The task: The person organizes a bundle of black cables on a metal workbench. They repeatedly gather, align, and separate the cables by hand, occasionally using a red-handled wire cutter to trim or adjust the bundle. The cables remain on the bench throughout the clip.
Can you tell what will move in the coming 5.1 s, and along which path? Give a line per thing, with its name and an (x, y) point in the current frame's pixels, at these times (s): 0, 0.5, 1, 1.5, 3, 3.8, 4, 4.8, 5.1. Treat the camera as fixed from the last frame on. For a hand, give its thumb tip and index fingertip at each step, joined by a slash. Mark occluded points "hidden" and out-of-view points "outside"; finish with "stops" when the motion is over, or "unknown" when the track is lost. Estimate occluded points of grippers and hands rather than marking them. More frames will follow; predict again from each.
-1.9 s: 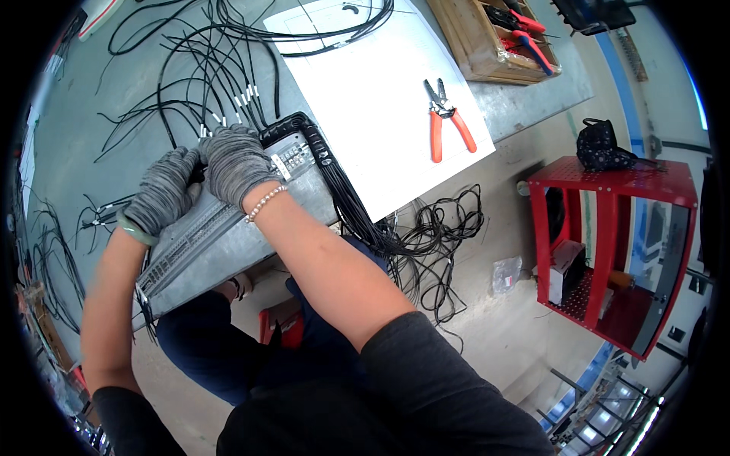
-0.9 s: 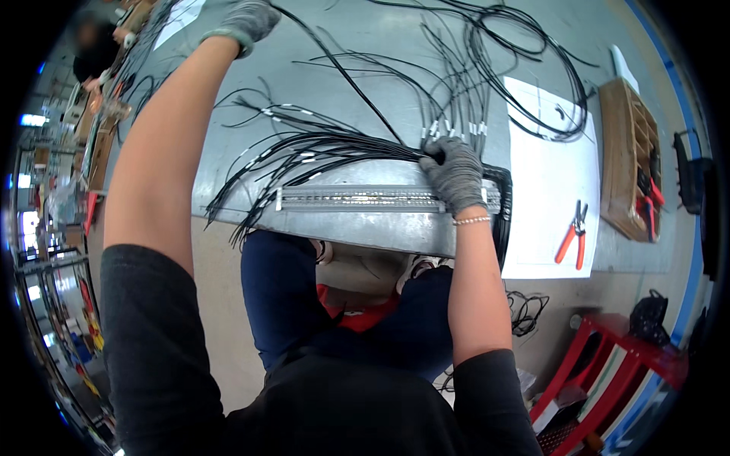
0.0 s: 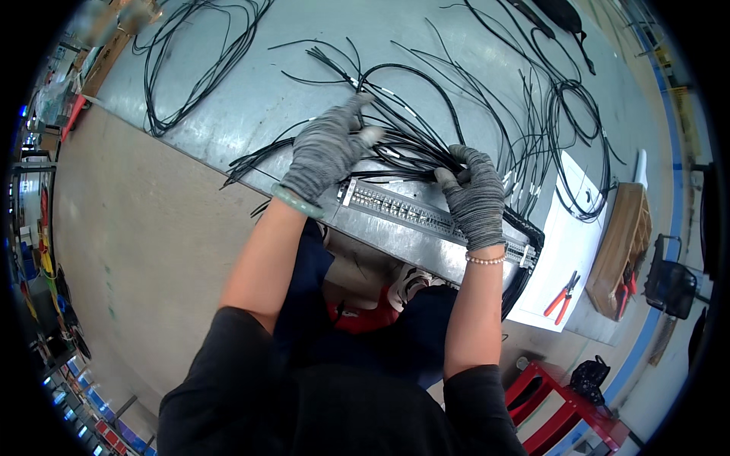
bundle of black cables with white labels: (405, 150) (407, 155) (393, 151) (371, 132) (355, 124) (361, 109) (362, 113) (370, 119) (373, 120)
thick long black cable: (422, 75) (432, 29) (440, 56) stops
left hand: (376, 130)/(364, 106) outside (311, 198)/(314, 185) (312, 147)/(311, 130) (323, 127)/(323, 119) (336, 100)/(336, 96) (325, 95)/(336, 99) (318, 95)/(330, 99) (319, 95)/(328, 99)
right hand: (442, 170)/(457, 152) (461, 153)/(470, 144) (447, 160)/(450, 156) (401, 187)/(407, 179) (375, 114)/(376, 104) (350, 124)/(363, 94) (388, 122)/(398, 91) (410, 146)/(412, 137) (413, 146)/(414, 136)

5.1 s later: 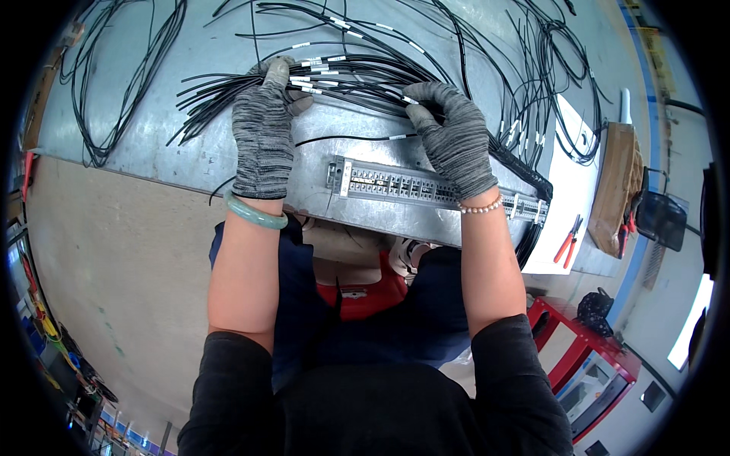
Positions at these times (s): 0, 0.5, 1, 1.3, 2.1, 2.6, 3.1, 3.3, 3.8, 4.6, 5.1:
bundle of black cables with white labels: (359, 82) (357, 79) (355, 76) (338, 73) (323, 76) (327, 77) (329, 84) (329, 84) (331, 78) (326, 78) (321, 78)
left hand: (283, 62)/(294, 64) (283, 65)/(294, 65) (284, 70)/(296, 70) (289, 64)/(297, 64) (294, 57)/(310, 62) (298, 53)/(305, 60) (298, 51)/(311, 57) (298, 51)/(313, 56) (302, 51)/(315, 60) (296, 52)/(309, 57) (293, 52)/(312, 59)
right hand: (413, 108)/(411, 95) (424, 111)/(424, 98) (413, 98)/(412, 89) (364, 85)/(368, 74) (343, 73)/(343, 61) (343, 77)/(351, 68) (344, 63)/(342, 63) (347, 69)/(345, 61) (344, 72)/(346, 62) (341, 77)/(351, 63) (335, 71)/(348, 60)

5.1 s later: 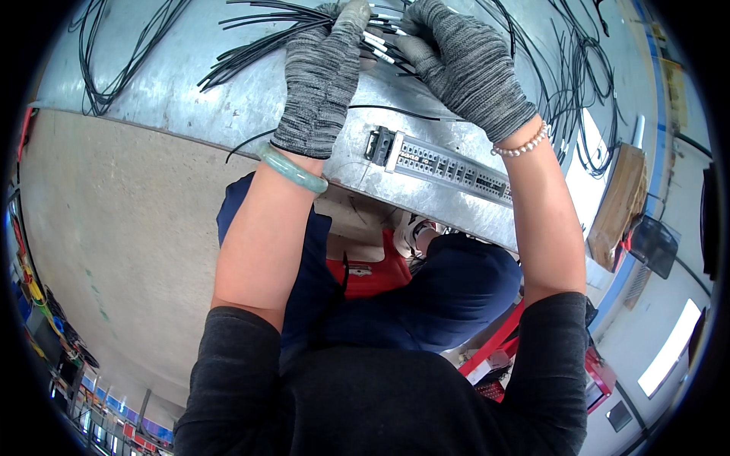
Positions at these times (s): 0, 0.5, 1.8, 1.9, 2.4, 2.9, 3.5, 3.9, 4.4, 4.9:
bundle of black cables with white labels: (390, 41) (406, 51) (404, 43) (404, 44) (431, 60) (562, 137) stops
thin black cable with white label: hidden (503, 55) (474, 54) (504, 54) (592, 128) (583, 132) (577, 150) (597, 155) (583, 150) (593, 151)
thin black cable with white label: hidden hidden (433, 20) (467, 11) (569, 108) (619, 179) (600, 200) (582, 186) (557, 176) (486, 208)
left hand: (358, 8)/(370, 21) (347, 9)/(362, 19) (355, 6)/(367, 17) (352, 4)/(367, 17) (330, 43)/(336, 51) (497, 96)/(500, 58) (509, 119)/(505, 97) (518, 140)/(515, 122) (497, 147)/(489, 126) (449, 158)/(463, 139)
right hand: (404, 38)/(417, 30) (540, 16)/(519, 12) (430, 39)/(437, 33) (456, 29)/(462, 28) (582, 103)/(567, 99) (559, 111)/(549, 105) (574, 150)/(569, 129) (590, 159)/(576, 142) (592, 148)/(573, 135) (614, 154)/(599, 141)

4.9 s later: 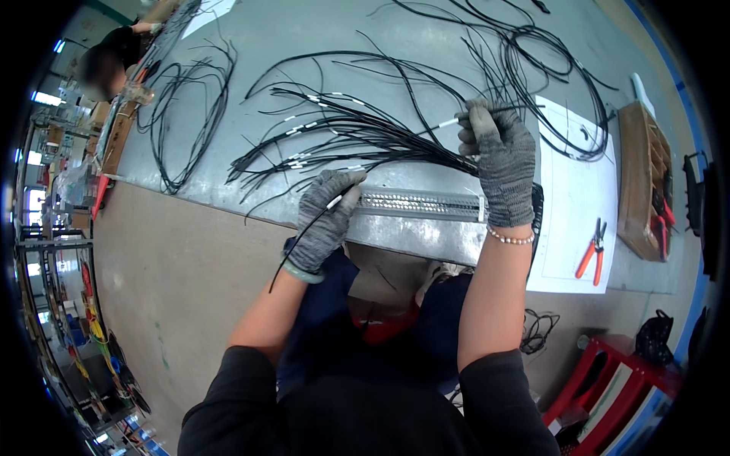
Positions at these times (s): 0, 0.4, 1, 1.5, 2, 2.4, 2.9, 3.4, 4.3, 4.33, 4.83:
bundle of black cables with white labels: (356, 131) (356, 131) (356, 131) (356, 131) (356, 131) (356, 131) (386, 157) (378, 156) (408, 152) (403, 152) (415, 153)
thin black cable with white label: (459, 120) (465, 122) (450, 121) (450, 119) (418, 120) (438, 126) (418, 137) hidden hidden hidden hidden
left hand: (355, 189)/(359, 173) (275, 176)/(276, 163) (429, 136)/(435, 118) (437, 135)/(436, 121) (376, 137)/(376, 129) (387, 109)/(390, 99) (396, 139)/(404, 135) (404, 147)/(407, 142) (406, 142)/(406, 131) (406, 141)/(405, 129) (408, 128)/(427, 114)
right hand: (475, 104)/(468, 108) (472, 110)/(466, 109) (457, 110)/(456, 119) (454, 112)/(453, 120) (447, 117)/(439, 105) (488, 94)/(479, 110) (526, 99)/(516, 105) (571, 113)/(565, 115) (464, 139)/(462, 121) (455, 133)/(455, 120) (427, 127)/(425, 130)

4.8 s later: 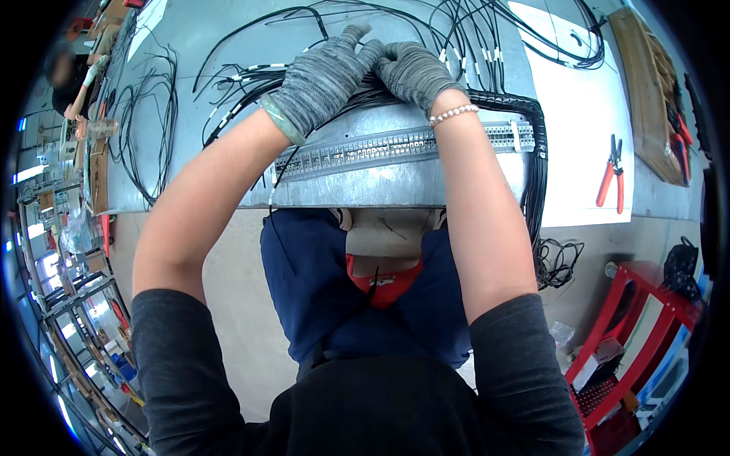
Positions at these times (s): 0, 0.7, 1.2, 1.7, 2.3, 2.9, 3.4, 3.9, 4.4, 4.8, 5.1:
bundle of black cables with white labels: (365, 91) (367, 91) (381, 90) (311, 85) (309, 89) (318, 90) (341, 96) (293, 108) (275, 115) (273, 118) (283, 113)
thin black cable with white label: hidden (435, 57) (424, 51) (472, 26) (432, 60) (441, 55) (413, 49) stops
thin black cable with white label: (271, 197) (271, 197) (271, 197) (271, 197) (271, 197) (271, 197) (271, 197) (271, 197) (271, 197) (271, 197) (256, 184)
left hand: (356, 65)/(373, 44) (353, 87)/(361, 66) outside (439, 57)/(422, 52) (419, 63)/(405, 60) (432, 56)/(419, 56) (341, 41)/(331, 46) (253, 149)/(255, 142) (251, 180)/(257, 171) (253, 197)/(255, 187) (287, 195)/(287, 178)
right hand: (380, 59)/(382, 63) (460, 0)/(445, 6) (431, 17)/outside outside (419, 98)/(445, 84) (419, 101)/(443, 82) (423, 99)/(444, 87) (407, 76)/(423, 70) (360, 91)/(366, 85) (356, 91)/(361, 85) (370, 61)/(378, 58)

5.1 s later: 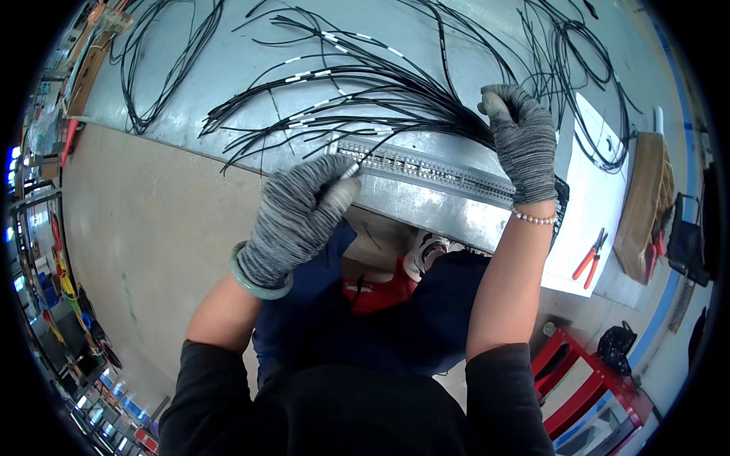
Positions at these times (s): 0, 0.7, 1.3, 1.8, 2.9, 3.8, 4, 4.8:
bundle of black cables with white labels: (382, 97) (396, 97) (395, 92) (413, 103) (413, 103) (432, 118) (426, 117) (427, 111)
thin black cable with white label: (351, 170) (398, 159) (325, 84) (435, 207) (528, 143) (530, 127) (531, 139) (477, 184)
left hand: (349, 186)/(350, 167) (386, 169)/(395, 153) (315, 85)/(323, 89) (408, 219)/(419, 184) (472, 75)/(472, 57) (463, 124)/(463, 112) (454, 123)/(455, 111) (437, 120)/(432, 115)
right hand: (482, 97)/(483, 95) (469, 128)/(466, 122) (453, 112)/(456, 104) (507, 100)/(495, 95) (595, 121)/(576, 114) (610, 135)/(598, 129) (604, 127)/(589, 123) (497, 139)/(498, 144)

